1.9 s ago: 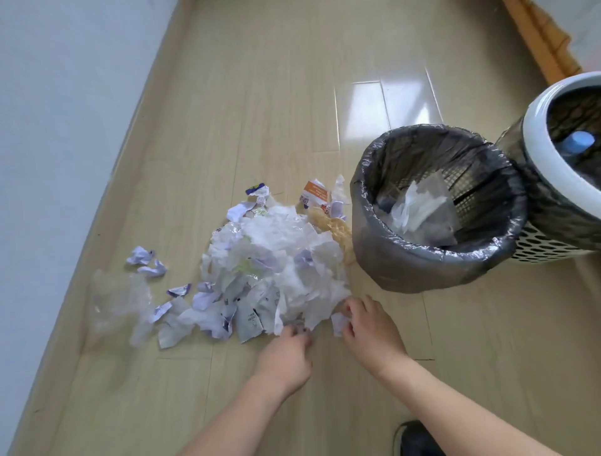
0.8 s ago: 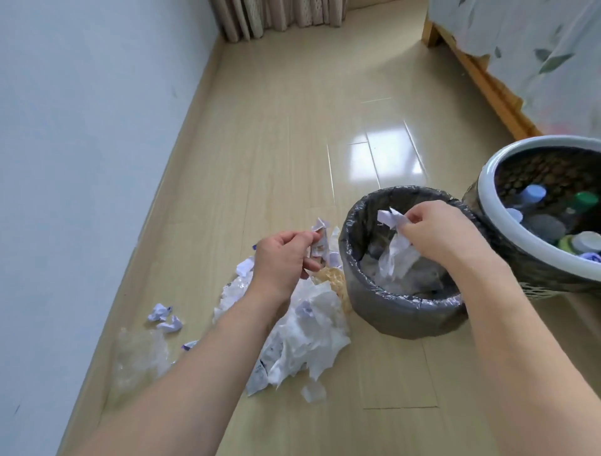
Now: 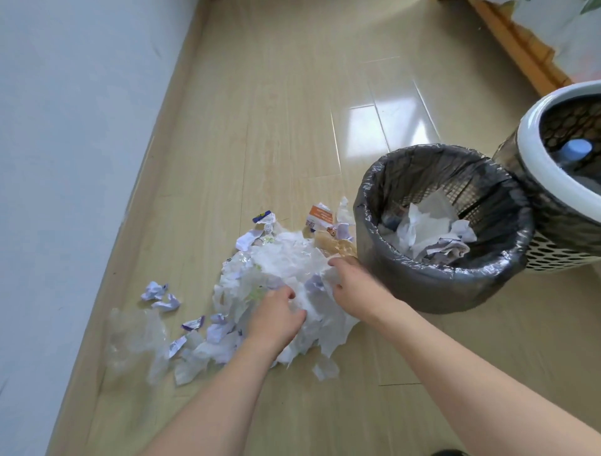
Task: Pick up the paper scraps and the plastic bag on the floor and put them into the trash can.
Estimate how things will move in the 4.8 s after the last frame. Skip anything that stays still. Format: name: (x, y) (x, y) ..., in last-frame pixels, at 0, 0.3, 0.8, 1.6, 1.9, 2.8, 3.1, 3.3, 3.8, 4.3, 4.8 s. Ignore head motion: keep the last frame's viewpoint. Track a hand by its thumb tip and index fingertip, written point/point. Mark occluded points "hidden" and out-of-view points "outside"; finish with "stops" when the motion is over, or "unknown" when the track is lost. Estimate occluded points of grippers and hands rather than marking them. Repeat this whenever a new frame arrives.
crumpled white tissue: hidden (291, 298) (264, 307) (257, 275) (251, 300) (433, 227) stops
white tissue piece: (331, 277) (326, 279) (314, 294) (336, 254) (339, 248) (458, 217) (458, 217) (458, 217) (458, 217) (458, 217) hidden
twisted white tissue: hidden hidden hidden hidden hidden hidden (295, 355) (295, 355) (296, 348) (232, 344) outside
torn white tissue: hidden hidden hidden hidden hidden hidden hidden hidden (340, 343) (309, 349) (286, 277)
left hand: (302, 310)/(294, 296) (286, 307)/(284, 325) (240, 306)/(246, 306) (224, 290)/(230, 284) (233, 284)/(234, 281) (362, 169)/(379, 160) (293, 254)/(305, 248) (285, 337)/(294, 335) (279, 366)/(279, 373) (188, 350)/(183, 360) outside
right hand: (338, 283)/(329, 266) (329, 284)/(330, 275) (324, 277)/(325, 283) (343, 250)/(357, 249) (349, 234)/(335, 227) (482, 191)/(476, 163) (390, 233)/(376, 218) (338, 326)/(322, 313) (353, 342)/(356, 345) (317, 354)/(333, 375) (330, 288)/(337, 361)

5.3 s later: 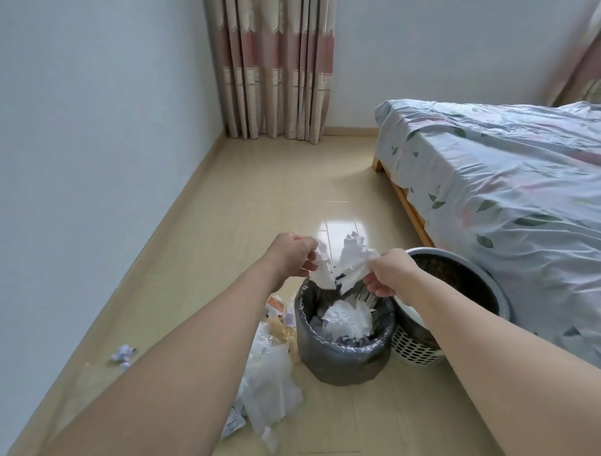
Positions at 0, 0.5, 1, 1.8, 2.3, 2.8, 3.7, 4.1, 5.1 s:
twisted white tissue: (322, 266) (328, 323) (328, 323) (328, 323) hidden hidden hidden hidden hidden
torn white tissue: (354, 260) (353, 308) (353, 308) (353, 308) (353, 308) (353, 308) hidden hidden hidden
small lavender paper wad: (264, 370) (264, 370) (264, 370) (314, 450) (319, 314) hidden hidden hidden hidden
white printed packet: (229, 409) (229, 409) (229, 409) (229, 409) (229, 409) (229, 409) (225, 418) (229, 428) (339, 303)
left hand: (312, 245)/(315, 250) (300, 293)/(303, 301) (199, 441)/(203, 443) (262, 443)/(272, 432) (263, 316)/(264, 319) (288, 295)/(297, 293) (194, 422)/(196, 411) (185, 409)/(189, 399) (248, 325)/(252, 321)
right hand: (378, 266)/(369, 272) (359, 305)/(361, 301) (263, 427)/(269, 425) (316, 443)/(307, 437) (322, 299)/(306, 301) (361, 298)/(354, 298) (228, 414)/(234, 406) (238, 416)/(240, 422) (340, 301)/(342, 293)

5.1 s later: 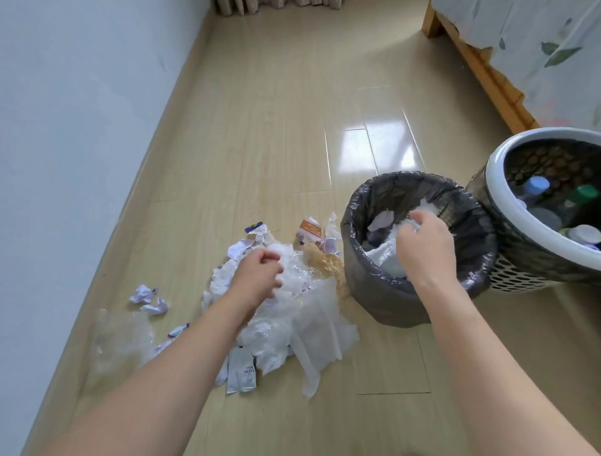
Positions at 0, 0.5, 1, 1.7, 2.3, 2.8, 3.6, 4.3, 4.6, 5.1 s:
white printed paper slip: (241, 371) (241, 371) (236, 389) (349, 250) (436, 270) stops
crumpled lavender paper: hidden (217, 354) (208, 368) outside outside outside (265, 342) hidden hidden hidden
white scrap with red print: hidden hidden hidden (223, 389) (223, 389) (223, 389) (226, 334) hidden hidden hidden
lavender paper scrap: (205, 346) (205, 346) (205, 346) (205, 346) (205, 346) (205, 346) (205, 346) (205, 346) (205, 346) (204, 367)
left hand: (277, 266)/(281, 260) (211, 373)/(210, 356) (204, 381)/(204, 390) (252, 262)/(258, 267) (341, 218)/(347, 213) (225, 360)/(229, 350) (237, 336)/(233, 347) (348, 223)/(353, 217) (225, 302)/(233, 299) (182, 384)/(182, 366)
right hand: (414, 225)/(414, 211) (257, 390)/(258, 400) (251, 394)/(249, 400) (362, 239)/(364, 251) (453, 233)/(455, 216) (266, 412)/(259, 410) (277, 340)/(275, 335) (423, 230)/(417, 214) (297, 287)/(289, 273) (221, 378)/(217, 369)

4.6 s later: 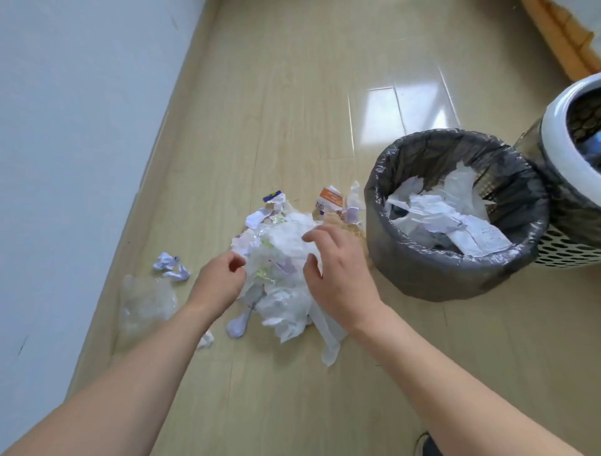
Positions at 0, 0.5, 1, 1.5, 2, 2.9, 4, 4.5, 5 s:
lavender paper scrap: (238, 325) (226, 332) (234, 322) (453, 183) hidden hidden hidden hidden hidden
flat white tissue scrap: (205, 338) (204, 326) (202, 361) hidden hidden (208, 353) (211, 313) (438, 159) hidden
blue and white wrapper scrap: (197, 300) (197, 300) (197, 300) (197, 300) (197, 300) (197, 300) (301, 196) (503, 164) hidden
left hand: (241, 270)/(249, 267) (203, 348)/(203, 331) (199, 342)/(195, 341) (364, 175)/(366, 165) (406, 194)/(419, 182) (196, 349)/(197, 332) (221, 269)/(234, 266) (419, 169)/(428, 173) (429, 217)/(419, 221)
right hand: (314, 255)/(306, 240) (240, 343)/(236, 335) (242, 321)/(238, 321) (477, 187)/(454, 172) (474, 215)/(468, 216) (208, 302)/(200, 289) (306, 192)/(300, 193) (510, 166)/(492, 163) (467, 223)/(462, 217)

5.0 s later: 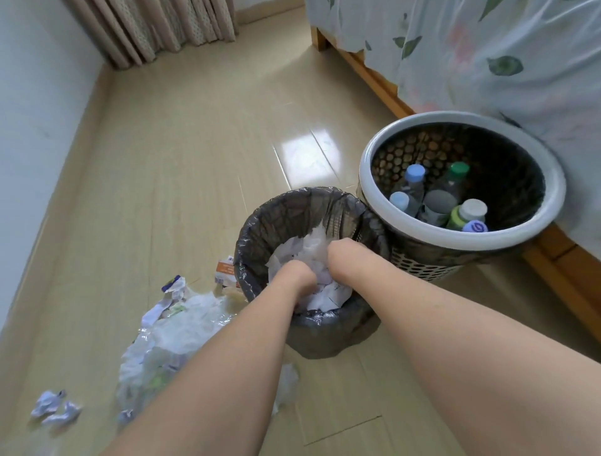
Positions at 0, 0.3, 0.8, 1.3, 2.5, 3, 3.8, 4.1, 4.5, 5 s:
folded lavender paper scrap: outside outside outside outside (212, 288) hidden hidden hidden hidden hidden
curled lavender paper scrap: (62, 415) (62, 415) (62, 415) (62, 415) (97, 289) hidden hidden hidden hidden hidden
crumpled paper ball with blue print: (47, 403) (47, 403) (47, 403) (47, 403) (47, 403) (47, 403) (53, 400) (56, 398) (57, 428) (18, 338)
small white tissue scrap: hidden hidden hidden hidden hidden hidden hidden hidden (98, 391) (111, 284)
left hand: (305, 273)/(302, 276) (253, 261)/(268, 263) outside outside/(1, 433) (93, 297)/(101, 320) (250, 243)/(260, 243) (14, 424)/(30, 407) (42, 418)/(50, 394) (38, 438)/(46, 440) outside/(10, 348)
right hand: (339, 268)/(338, 262) (338, 256)/(337, 250) (83, 315)/(88, 298) outside/(84, 449) (245, 267)/(253, 278) (344, 249)/(336, 245) (96, 385)/(91, 374) (110, 395)/(111, 400) (94, 399)/(84, 408) (98, 289)/(101, 296)

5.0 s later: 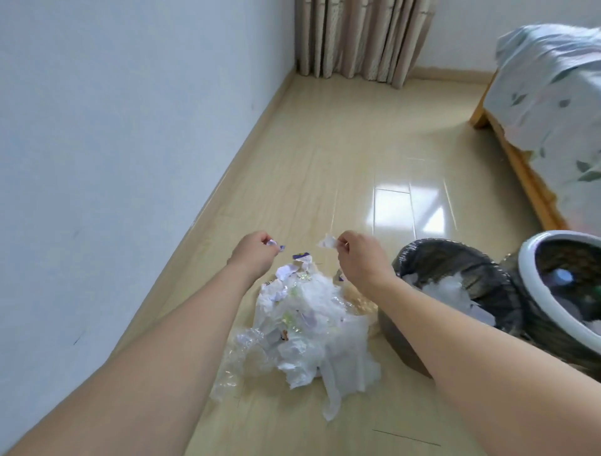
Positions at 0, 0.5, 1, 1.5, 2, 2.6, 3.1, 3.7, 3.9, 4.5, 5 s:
clear plastic bag: (239, 359) (239, 359) (239, 359) (239, 359) (245, 353) (249, 333) (265, 272) (318, 257) (309, 261) (342, 256) (441, 261)
crumpled paper ball with blue print: (275, 245) (450, 247) hidden hidden hidden hidden hidden hidden hidden hidden hidden
small white tissue scrap: (329, 242) (475, 271) (485, 316) (485, 316) (485, 316) (485, 316) (485, 316) (485, 316) (485, 316) (485, 316) hidden
thin white tissue sheet: hidden hidden hidden (315, 287) (312, 290) (308, 294) (353, 271) (349, 294) (348, 300) (390, 274) (457, 320)
left hand: (273, 244)/(277, 250) (451, 249)/(449, 242) (344, 249)/(342, 242) (241, 368)/(221, 323) (217, 367)/(221, 360) (222, 349)/(222, 351) (257, 293)/(249, 304) (303, 270)/(297, 277) (293, 276)/(286, 282) (330, 262)/(333, 257) (438, 283)/(447, 274)
right hand: (346, 244)/(339, 248) (495, 281)/(488, 281) (444, 268)/(442, 250) (279, 315)/(274, 302) (298, 293)/(300, 292) (321, 293)/(322, 304) (365, 259)/(366, 274) (350, 284)/(355, 298) (355, 305)/(357, 304) (409, 266)/(396, 259) (455, 327)/(451, 318)

